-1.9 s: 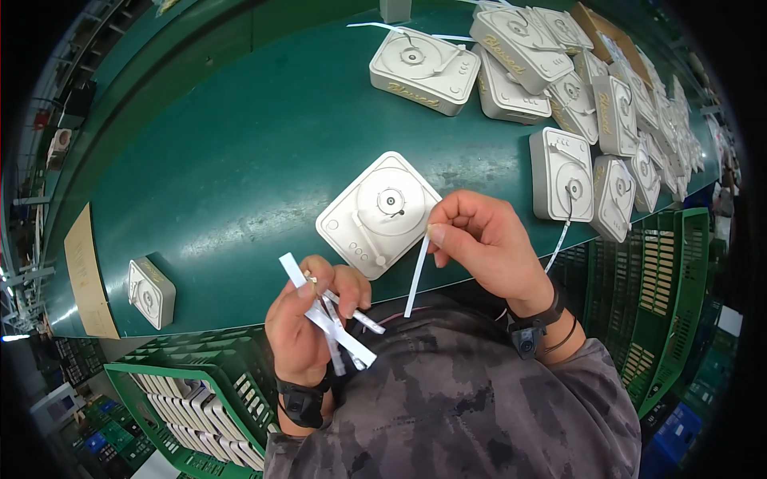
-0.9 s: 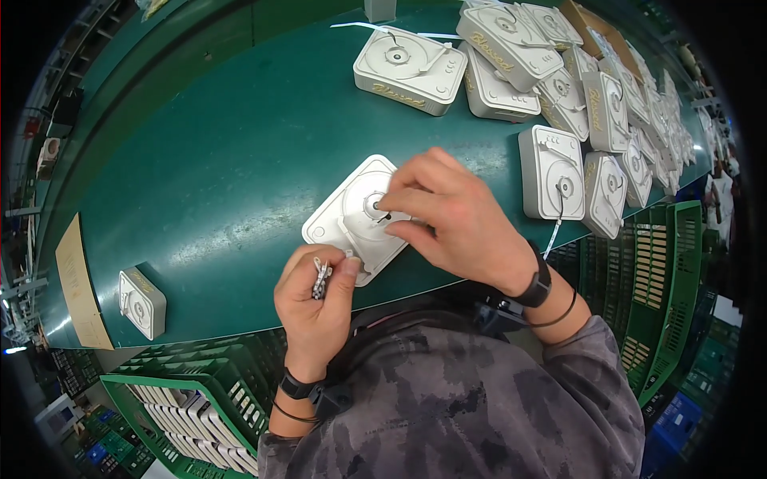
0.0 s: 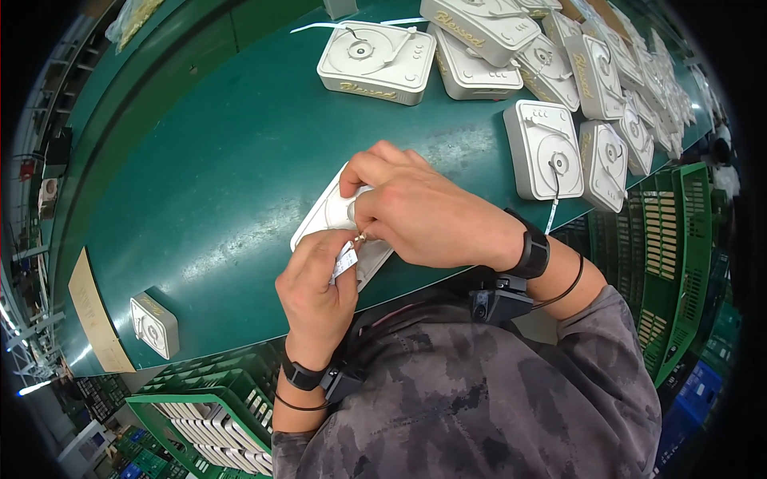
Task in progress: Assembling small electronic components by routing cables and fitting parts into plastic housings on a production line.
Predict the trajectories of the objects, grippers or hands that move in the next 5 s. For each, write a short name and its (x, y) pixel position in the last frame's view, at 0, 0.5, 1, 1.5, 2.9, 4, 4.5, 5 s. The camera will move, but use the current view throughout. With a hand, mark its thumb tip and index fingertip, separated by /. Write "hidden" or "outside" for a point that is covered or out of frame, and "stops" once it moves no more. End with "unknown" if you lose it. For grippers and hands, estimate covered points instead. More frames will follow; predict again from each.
white turntable-style housing: (336, 222) (342, 218) (341, 215) (340, 213) (408, 178) (467, 130) stops
white turntable-style housing: (153, 325) (153, 325) (153, 325) (153, 325) (153, 325) (259, 214) (336, 202) (336, 202)
bunch of white LED strips: (344, 261) (326, 269) (346, 266) (361, 264) (201, 325) (271, 323) (334, 299) (306, 325)
white LED strip: hidden hidden hidden hidden (364, 169) hidden hidden (472, 94)
left hand: (351, 250)/(351, 233) (331, 257)/(331, 233) (333, 261)/(343, 233) (334, 269)/(349, 235) (198, 305)/(199, 296) (266, 317)/(283, 308) (347, 300)/(372, 300) (313, 305)/(307, 293)
right hand: (374, 230)/(381, 229) (376, 227)/(377, 224) (379, 231)/(373, 227) (384, 235)/(376, 228) (450, 219)/(445, 175) (316, 210)/(269, 211) (345, 304)/(330, 297) (385, 275)/(380, 279)

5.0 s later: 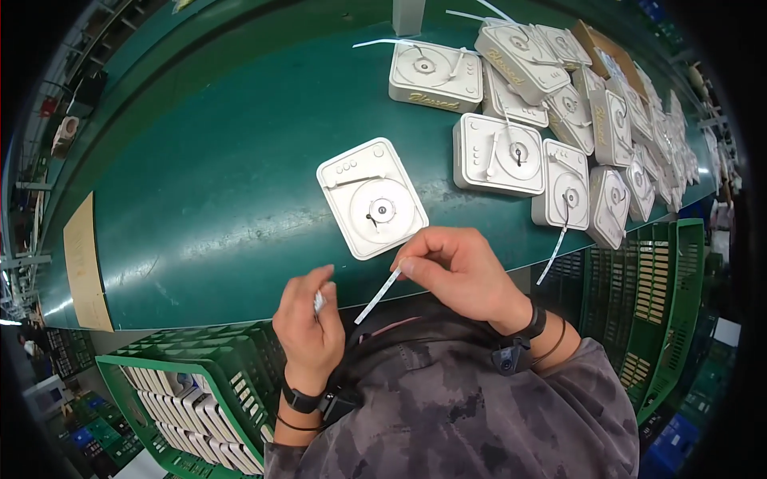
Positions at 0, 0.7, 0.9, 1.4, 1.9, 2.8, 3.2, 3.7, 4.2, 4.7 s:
bunch of white LED strips: (319, 303) (356, 274) (364, 268) (323, 264) (328, 265) (349, 268) (358, 270) (366, 264) (359, 266) (374, 268)
white LED strip: (378, 296) (367, 250) (370, 244) (336, 245) (344, 237) (356, 233) (362, 234) (367, 230) (361, 230) (369, 233)
left hand: (329, 286)/(327, 271) (369, 257)/(366, 247) (372, 255)/(369, 243) (350, 248)/(344, 241) (352, 249)/(346, 241) (342, 262)/(351, 237) (348, 264)/(357, 237) (346, 262)/(360, 235) (350, 261)/(360, 236) (355, 265)/(362, 233)
right hand: (406, 266)/(401, 269) (386, 224)/(377, 214) (378, 218)/(378, 212) (382, 231)/(380, 223) (376, 243)/(373, 234) (381, 237)/(372, 229) (386, 239)/(372, 229) (390, 237)/(377, 230) (385, 236)/(378, 229) (393, 241)/(382, 230)

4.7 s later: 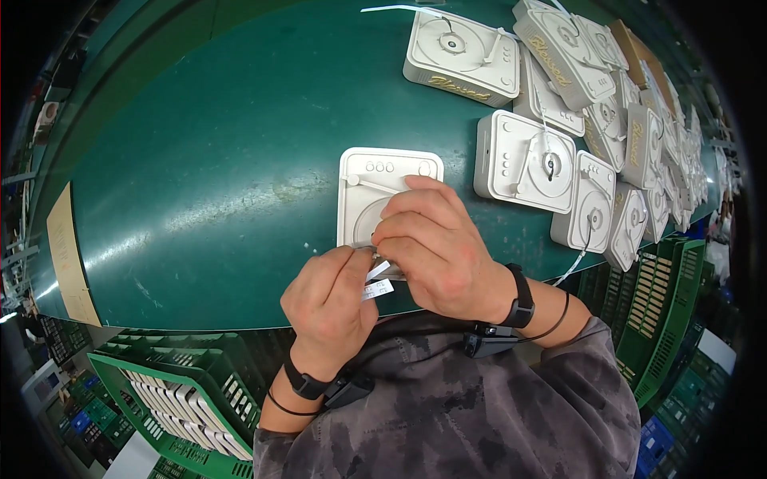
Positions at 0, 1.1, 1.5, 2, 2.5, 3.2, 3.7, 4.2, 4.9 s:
white turntable-style housing: (386, 210) (321, 113) (382, 16) (352, 27) stops
white turntable-style housing: hidden hidden hidden (209, 382) (204, 378) (168, 190) stops
white turntable-style housing: hidden hidden hidden (231, 389) (231, 389) (231, 389) (249, 387) (161, 426) (101, 223)
white turntable-style housing: hidden hidden hidden (226, 421) (232, 405) (215, 415) (221, 437) outside (82, 333)
white turntable-style housing: hidden hidden hidden (233, 428) (233, 428) (241, 425) (238, 434) (201, 459) (100, 335)
bunch of white LED strips: (378, 287) (256, 290) (246, 394) (250, 401) (252, 404) (210, 431) (222, 461) outside (66, 356)
white LED strip: (379, 269) (342, 94) (332, 49) (289, 71) stops
left hand: (355, 280)/(366, 249) (269, 269)/(266, 255) (250, 384)/(260, 372) (241, 429)/(226, 426) (261, 409)/(251, 413) (223, 429)/(213, 423) (230, 450)/(220, 447) outside (72, 340)/(74, 345)
right hand: (401, 258)/(390, 249) (329, 174)/(294, 128) (381, 47)/(383, 12) (202, 395)/(178, 382) (199, 382)/(190, 377) (162, 234)/(133, 244) (253, 375)/(252, 365) (161, 419)/(156, 399) (145, 326)/(88, 276)

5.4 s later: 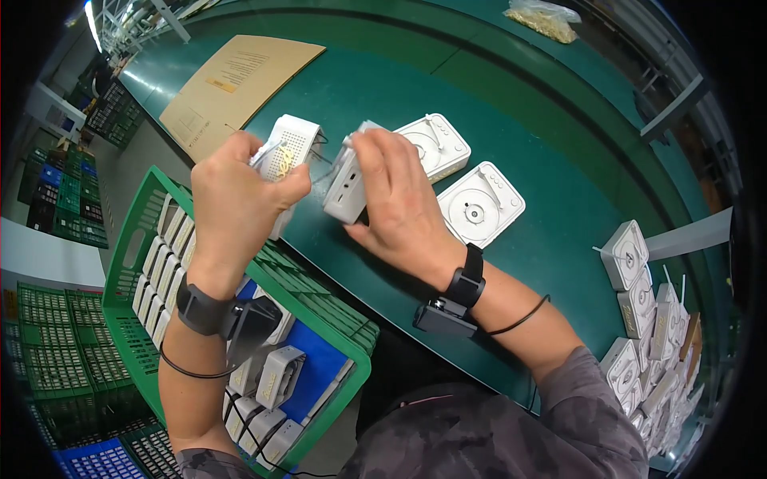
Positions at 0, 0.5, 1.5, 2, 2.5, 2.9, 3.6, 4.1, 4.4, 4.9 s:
white turntable-style housing: (285, 162) (310, 127) (298, 139) stops
white turntable-style housing: (351, 177) (346, 162) (352, 157) stops
white turntable-style housing: (279, 377) (279, 377) (255, 385) (520, 265) (500, 177) stops
white turntable-style housing: (248, 369) (241, 363) (230, 355) (368, 251) (410, 198) (402, 201) stops
white turntable-style housing: (276, 317) (276, 317) (276, 317) (276, 317) (276, 317) (259, 323) (220, 317) (457, 251) (470, 249) (470, 249)
white turntable-style housing: hidden hidden hidden hidden (224, 364) (229, 355) (205, 376) (189, 371) (188, 383) (205, 371)
white turntable-style housing: hidden hidden hidden hidden (207, 340) (207, 340) (237, 387) (232, 364) (272, 373) (375, 373)
bunch of white LED strips: (264, 151) (319, 131) (349, 220) (371, 282) (352, 235) hidden hidden (145, 384) (109, 413) hidden
left hand: (296, 164)/(263, 157) (318, 151)/(295, 139) (234, 384)/(215, 374) (349, 287)/(337, 282) (410, 226)/(399, 223) (233, 356)/(207, 348) (204, 398)/(186, 379) (181, 402)/(167, 383) (163, 433)/(137, 395) (164, 397)/(185, 347)
right hand: (353, 223)/(356, 137) (357, 200)/(367, 165) (282, 370)/(275, 361) (561, 286)/(555, 257) (535, 207)/(525, 174) (284, 341)/(271, 327) (280, 334)/(216, 269) (480, 278)/(445, 215) (297, 354)/(289, 303) (349, 392)/(349, 341)

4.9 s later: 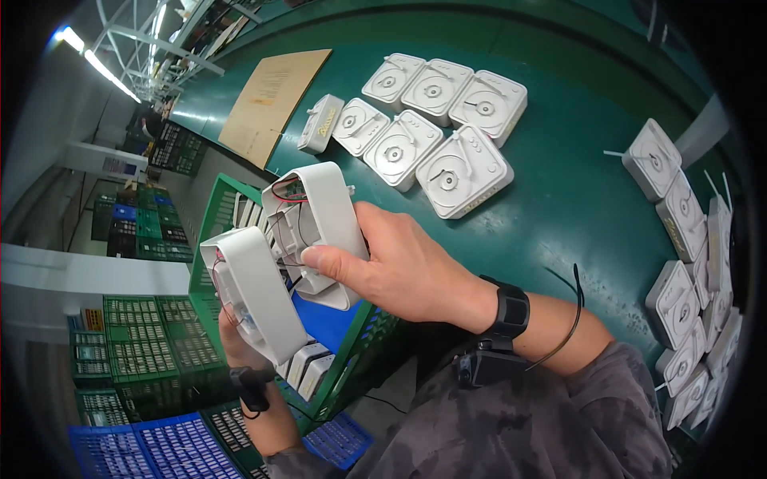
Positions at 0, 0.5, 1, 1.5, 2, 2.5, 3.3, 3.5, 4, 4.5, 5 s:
white turntable-style housing: (464, 171) (464, 171) (464, 171) (464, 171) (464, 171) (477, 162) (542, 233) stops
white turntable-style housing: (254, 293) (252, 283) (234, 316) (327, 184) (342, 172) (352, 177) stops
white turntable-style housing: (314, 230) (329, 219) (357, 248) (554, 154) (534, 142) (608, 219) (594, 272) (603, 274) stops
bunch of white LED strips: hidden hidden hidden (312, 197) (357, 180) (459, 183) (526, 277) (544, 308) (550, 346) (549, 347) (497, 311)
white LED strip: hidden hidden hidden hidden hidden hidden hidden hidden (569, 332) (557, 343) (571, 323)
left hand: (219, 310)/(244, 281) (288, 299)/(272, 284) (249, 327)/(293, 324) (308, 207)/(291, 194) (363, 193)/(335, 191) (475, 205)/(446, 145) (545, 244)/(538, 208) (567, 301)/(573, 283) (569, 364)/(568, 356) (561, 358)/(551, 371) (527, 311)/(526, 305)
right hand: (313, 258)/(337, 241) (326, 263)/(365, 229) (352, 273)/(394, 253) (561, 193)/(573, 155) (539, 166)/(555, 128) (575, 281)/(615, 259) (581, 329)/(597, 310) (595, 325)/(614, 304) (587, 327)/(584, 323) (567, 345)/(572, 339) (601, 324)/(601, 324)

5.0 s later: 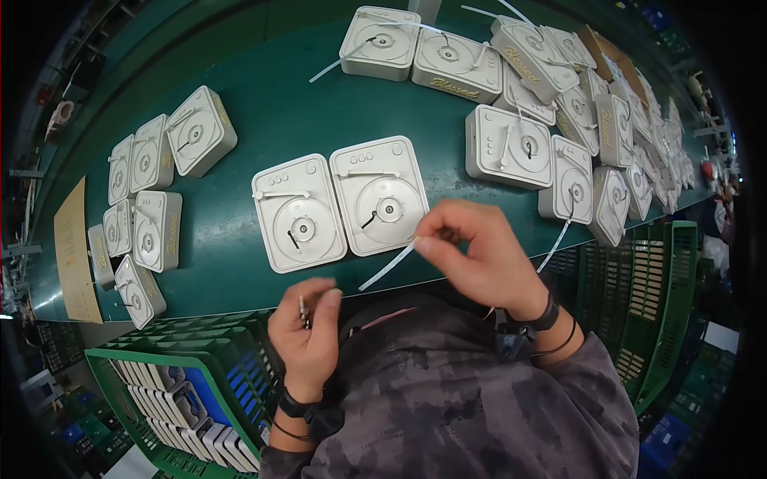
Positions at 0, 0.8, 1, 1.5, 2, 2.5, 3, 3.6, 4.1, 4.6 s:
white turntable-style housing: (298, 212) (298, 212) (298, 212) (298, 212) (298, 212) (298, 212) (298, 212) (298, 212) (298, 212) (319, 192)
white turntable-style housing: (380, 195) (377, 191) (399, 199) (400, 206) (402, 198) (402, 202) (406, 207) (409, 205) (403, 210) (463, 57)
bunch of white LED strips: (304, 315) (354, 268) (354, 265) (351, 269) (370, 273) (385, 278) (376, 278) (393, 280) (327, 285) (300, 242)
white LED strip: (387, 267) (361, 251) (363, 248) (365, 257) (369, 257) (372, 256) (375, 256) (367, 261) (361, 265) (387, 61)
left hand: (335, 291)/(330, 286) (363, 260)/(361, 246) (362, 253)/(361, 240) (366, 266)/(366, 252) (356, 273)/(368, 248) (362, 285)/(374, 248) (360, 279)/(373, 246) (370, 280)/(377, 247) (351, 272)/(336, 249) (316, 228)/(309, 213)
right hand: (424, 241)/(425, 240) (387, 231)/(384, 224) (395, 238)/(391, 231) (404, 244)/(386, 239) (396, 256)/(397, 245) (403, 260)/(399, 245) (401, 255)/(395, 244) (405, 259)/(399, 246) (413, 273)/(397, 229) (475, 96)/(471, 52)

